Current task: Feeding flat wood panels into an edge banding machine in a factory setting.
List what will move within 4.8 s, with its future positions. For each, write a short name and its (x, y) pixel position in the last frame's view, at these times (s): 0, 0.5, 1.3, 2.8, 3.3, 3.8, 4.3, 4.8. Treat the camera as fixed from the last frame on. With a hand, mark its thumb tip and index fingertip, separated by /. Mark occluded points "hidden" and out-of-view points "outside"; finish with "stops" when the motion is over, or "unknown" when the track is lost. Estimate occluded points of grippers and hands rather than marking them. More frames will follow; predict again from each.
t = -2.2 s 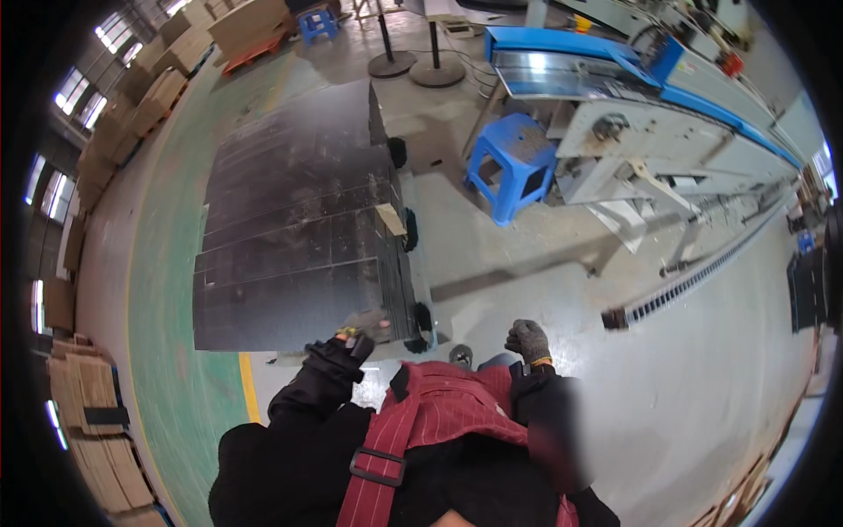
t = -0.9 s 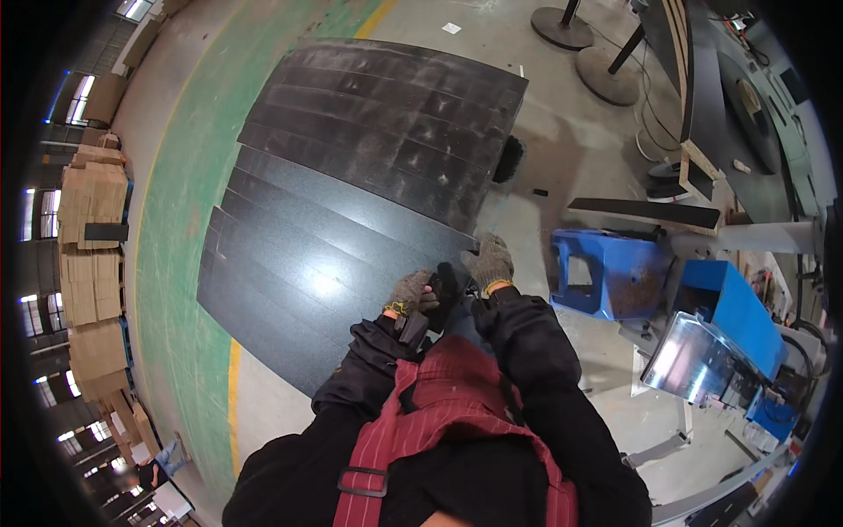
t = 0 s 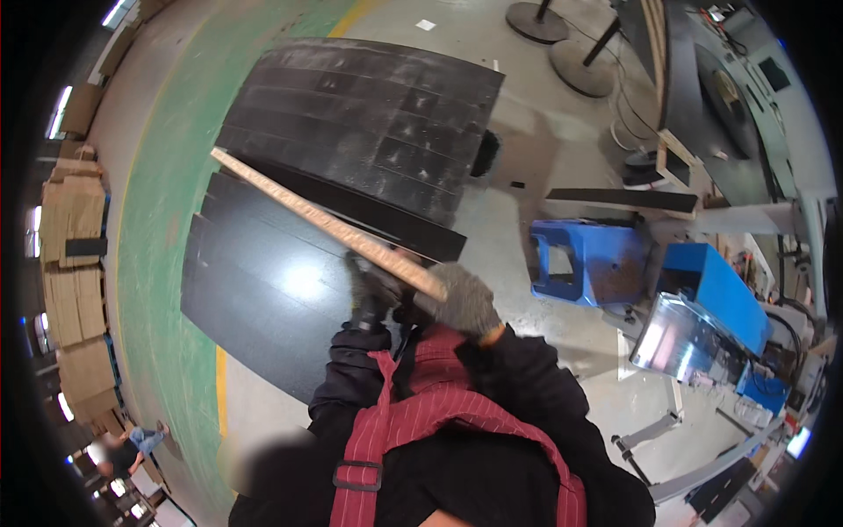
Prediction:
long black wood panel: (327, 227) (531, 299) (537, 288) (713, 344) hidden hidden hidden hidden
long black wood panel: (279, 219) (279, 219) (279, 219) (279, 219) (316, 233) (295, 257) (520, 326) (567, 305)
left hand: (345, 258)/(389, 251) (450, 251)/(464, 247) (427, 254)/(414, 230) (400, 319)/(381, 297) (402, 321)/(387, 295) (332, 292)/(345, 283) (433, 299)/(421, 274) (578, 317)/(552, 287)
right hand: (424, 300)/(434, 282) (705, 381)/(695, 378) (683, 348)/(693, 349) (701, 349)/(702, 347) (426, 285)/(445, 249) (423, 321)/(437, 308) (704, 381)/(705, 382) (686, 363)/(690, 360)

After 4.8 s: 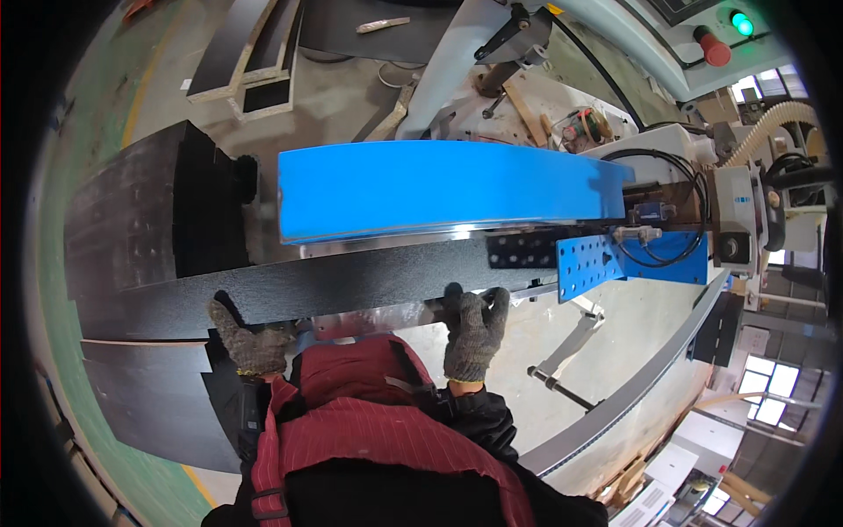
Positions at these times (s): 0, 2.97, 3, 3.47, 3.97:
long black wood panel: (145, 353) (153, 369) (156, 371) (301, 310) (324, 274)
left hand: (275, 311)/(223, 299) (152, 405)/(170, 373) (145, 398)/(161, 365) (186, 335)/(203, 317) (236, 322)/(223, 309)
right hand: (466, 294)/(493, 281) (209, 400)/(174, 375) (216, 401)/(179, 377) (492, 351)/(537, 339) (449, 277)/(463, 277)

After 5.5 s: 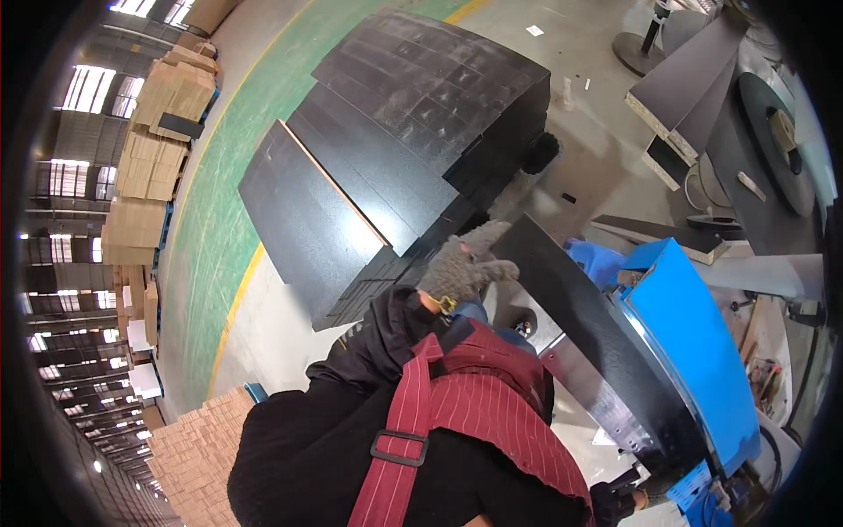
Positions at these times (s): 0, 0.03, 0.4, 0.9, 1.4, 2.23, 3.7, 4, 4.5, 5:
long black wood panel: (603, 332) (611, 340) (642, 373) (680, 419) hidden hidden hidden hidden hidden hidden
long black wood panel: (385, 142) (385, 142) (385, 142) (385, 142) (385, 142) (369, 163) (467, 330) (521, 354) (572, 316) (623, 362)
left hand: (513, 274)/(504, 218) (518, 283)/(512, 226) (577, 344)/(582, 289) (433, 293)/(432, 284) (421, 278)/(422, 279) (412, 250)/(419, 245) (343, 202)/(373, 187) (374, 212)/(396, 191) (446, 225)/(438, 190) (467, 210)/(486, 207)
right hand: (661, 460)/(659, 460) (660, 462)/(658, 461) (636, 396)/(643, 398) (654, 410)/(645, 413) (443, 207)/(470, 189) (444, 206)/(469, 196) (578, 474)/(609, 449) (634, 477)/(640, 474) (639, 401)/(643, 425) (675, 451)/(678, 460)

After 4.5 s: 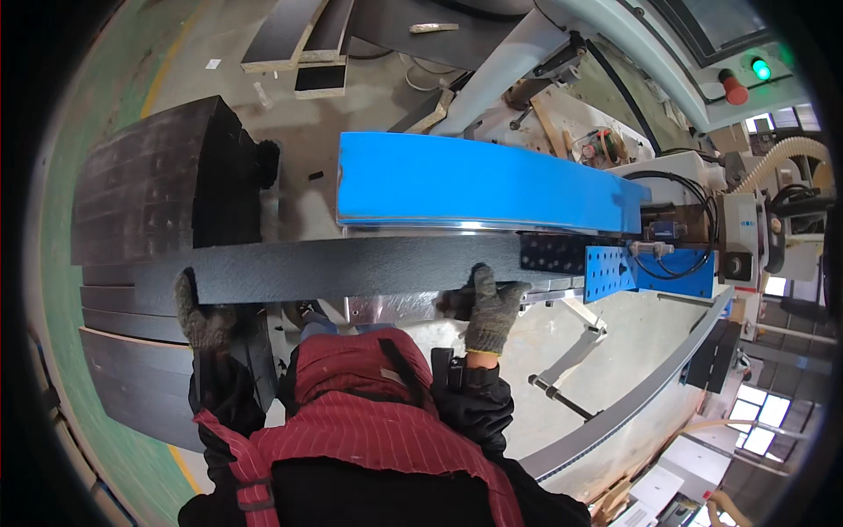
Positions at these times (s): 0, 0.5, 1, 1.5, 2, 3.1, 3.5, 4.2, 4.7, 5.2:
long black wood panel: (345, 269) (413, 263) (443, 259) (484, 260) hidden hidden hidden hidden hidden hidden
long black wood panel: (116, 299) (116, 299) (116, 299) (116, 299) (116, 299) (190, 355) (309, 306) (361, 259) (390, 254) (431, 257)
left hand: (214, 294)/(188, 274) (208, 271)/(221, 254) (311, 292)/(308, 267) (238, 333)/(243, 326) (246, 338)/(251, 340) (133, 328)/(147, 303) (217, 306)/(234, 296) (221, 280)/(214, 268) (222, 288)/(217, 268) (316, 297)/(300, 273)
right hand: (479, 269)/(514, 278) (565, 267)/(579, 269) (457, 286)/(491, 277) (506, 270)/(520, 268) (226, 304)/(232, 266) (280, 386)/(285, 367) (537, 307)/(550, 296) (481, 267)/(508, 272) (555, 267)/(566, 269) (428, 280)/(461, 264)

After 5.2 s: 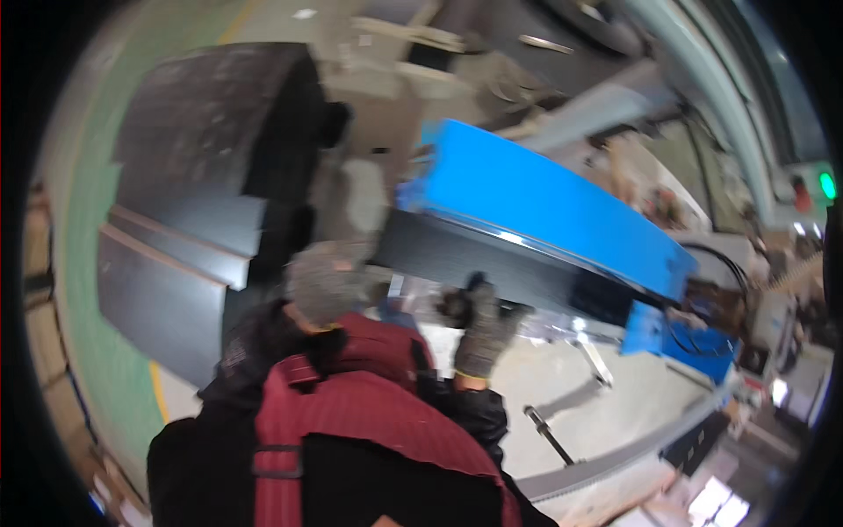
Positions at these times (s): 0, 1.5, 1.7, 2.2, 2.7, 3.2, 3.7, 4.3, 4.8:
long black wood panel: (177, 246) (222, 284) (306, 308) (383, 248) (402, 243) (419, 244) (459, 256) (526, 279) (574, 285)
left hand: (365, 269)/(356, 241) (168, 273)/(187, 246) (179, 247)/(199, 231) (250, 220)/(260, 215) (195, 201)/(208, 191) (231, 214)/(213, 191) (299, 229)/(279, 198) (377, 277)/(398, 266) (267, 277)/(277, 279)
right hand: (483, 290)/(515, 284) (290, 352)/(294, 306) (471, 387)/(475, 370) (508, 287)/(514, 300) (554, 296)/(558, 310) (572, 297)/(570, 312) (598, 314)/(616, 313) (473, 277)/(487, 277) (574, 301)/(567, 306)

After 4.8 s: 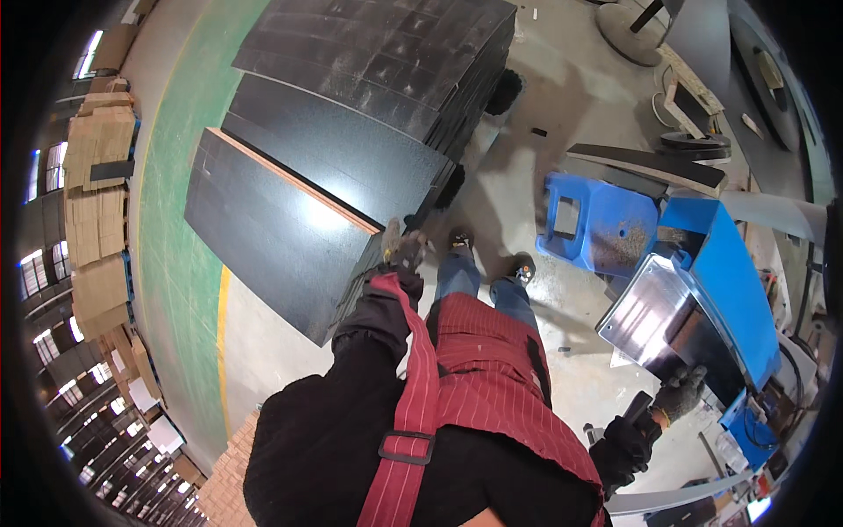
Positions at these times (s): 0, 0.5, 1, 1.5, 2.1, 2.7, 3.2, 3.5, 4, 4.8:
long black wood panel: (345, 121) (345, 121) (343, 126) (292, 128) (478, 278) (567, 255) (609, 266) (640, 293) (656, 313) (734, 384)
left hand: (407, 227)/(414, 231) (421, 246)/(418, 246) (385, 234)/(393, 234) (309, 105)/(349, 100) (293, 160)/(328, 148) (393, 154)/(395, 139) (501, 183)/(513, 178) (538, 214)/(545, 208) (600, 277)/(594, 252) (426, 269)/(429, 266)
right hand: (698, 364)/(689, 365) (442, 197)/(465, 165) (436, 169)/(462, 154) (303, 157)/(339, 139) (677, 413)/(676, 404) (646, 328)/(676, 340) (686, 349)/(706, 353) (704, 376)/(706, 383) (636, 340)/(620, 337) (694, 371)/(681, 362)

